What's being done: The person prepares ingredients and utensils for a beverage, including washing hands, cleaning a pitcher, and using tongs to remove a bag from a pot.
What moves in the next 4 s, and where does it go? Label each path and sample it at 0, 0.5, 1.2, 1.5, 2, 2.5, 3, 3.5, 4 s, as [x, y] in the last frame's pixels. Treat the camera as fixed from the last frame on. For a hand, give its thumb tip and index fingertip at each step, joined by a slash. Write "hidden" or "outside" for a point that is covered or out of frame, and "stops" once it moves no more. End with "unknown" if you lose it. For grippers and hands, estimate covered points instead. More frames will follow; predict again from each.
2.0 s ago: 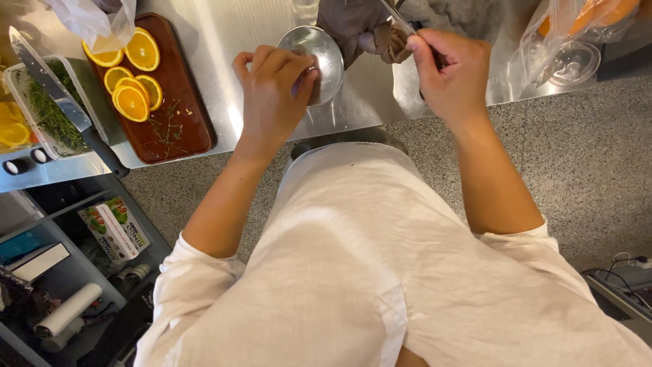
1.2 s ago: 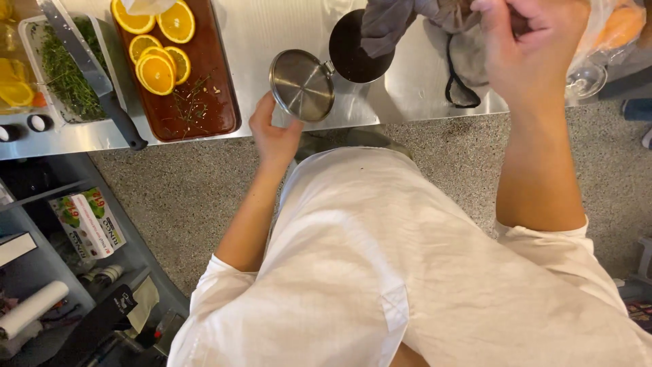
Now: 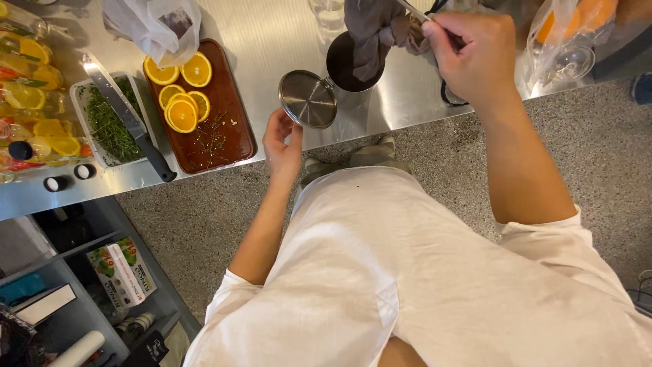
steel pitcher with hinged lid: [346, 69] [348, 69] [346, 57] [346, 54] [344, 53] [341, 51] [344, 49] [344, 51] [344, 59]
metal tweezer tongs: [420, 15] [425, 11] outside outside outside outside outside [414, 1] [419, 15]
knotted brown cloth filter bag: [377, 29] [380, 20] [379, 9] outside outside [372, 7] [375, 2] [374, 8] [374, 23]
left hand: [299, 123]/[291, 106] [316, 124]/[309, 110] [306, 100]/[300, 92] [303, 93]/[296, 83] [306, 90]/[298, 81] [306, 86]/[300, 77] [307, 84]/[302, 75] [311, 93]/[304, 81] [313, 106]/[304, 92]
right hand: [431, 26]/[433, 26] [428, 15]/[431, 18] outside outside outside [424, 6]/[428, 11] [426, 6]/[426, 10] [427, 15]/[425, 21] [431, 24]/[430, 31]

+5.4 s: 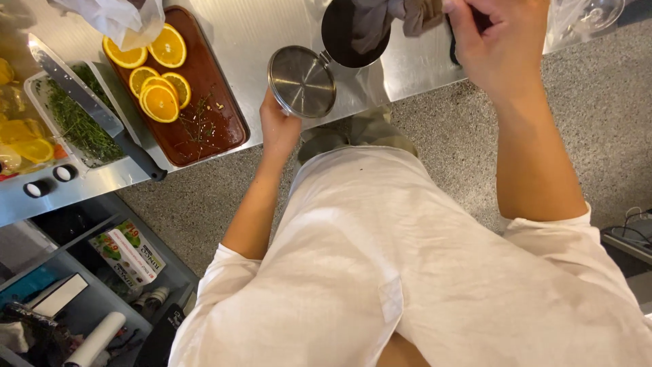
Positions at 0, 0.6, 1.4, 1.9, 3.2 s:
steel pitcher with hinged lid: [345, 43] [346, 40] [350, 44] [378, 76] outside
metal tweezer tongs: hidden hidden outside [528, 33] outside
knotted brown cloth filter bag: [385, 14] outside outside [496, 26] outside
left hand: [302, 99]/[296, 79] [307, 97]/[296, 79] [326, 88]/[323, 75] [348, 102]/[348, 89] outside
right hand: [456, 6]/[453, 6] outside outside [531, 46]/[534, 46] outside

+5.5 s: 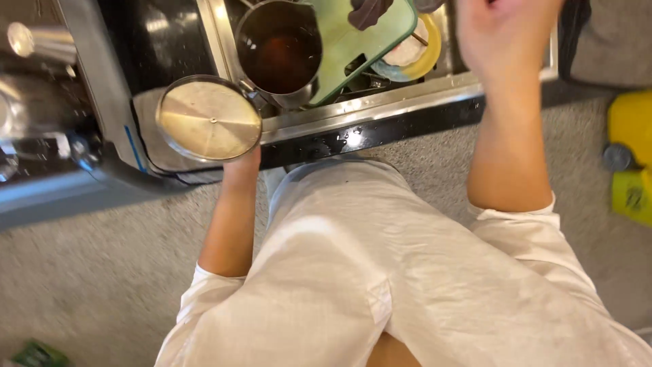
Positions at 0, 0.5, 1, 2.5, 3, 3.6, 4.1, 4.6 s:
steel pitcher with hinged lid: [273, 59] [234, 87] [228, 127] outside outside outside outside outside
metal tweezer tongs: hidden [346, 24] [368, 17] outside outside outside outside outside
knotted brown cloth filter bag: [371, 10] [316, 34] [299, 26] hidden hidden hidden hidden hidden
left hand: [230, 101]/[235, 90] [211, 146]/[212, 141] [205, 187]/[208, 183] outside outside outside outside outside
right hand: outside [350, 23]/[356, 27] [376, 31]/[380, 26] outside outside outside outside outside

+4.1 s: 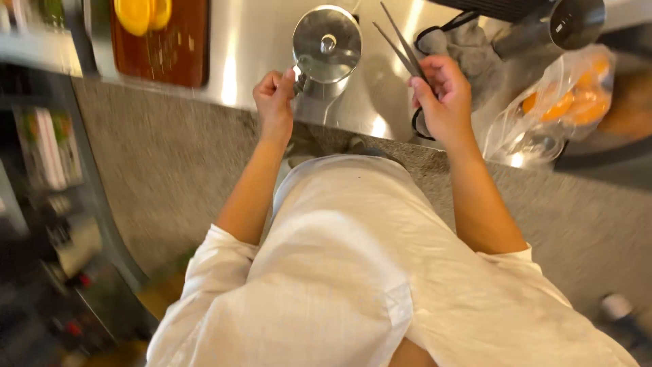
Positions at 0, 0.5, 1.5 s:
steel pitcher with hinged lid: [326, 49] [324, 24] [309, 37]
metal tweezer tongs: [405, 53] [393, 37] [338, 55]
left hand: [288, 72]/[279, 95] [275, 35]/[265, 38] [257, 82]/[258, 81]
right hand: [415, 80]/[420, 66] [389, 77]/[399, 62] [383, 133]/[392, 133]

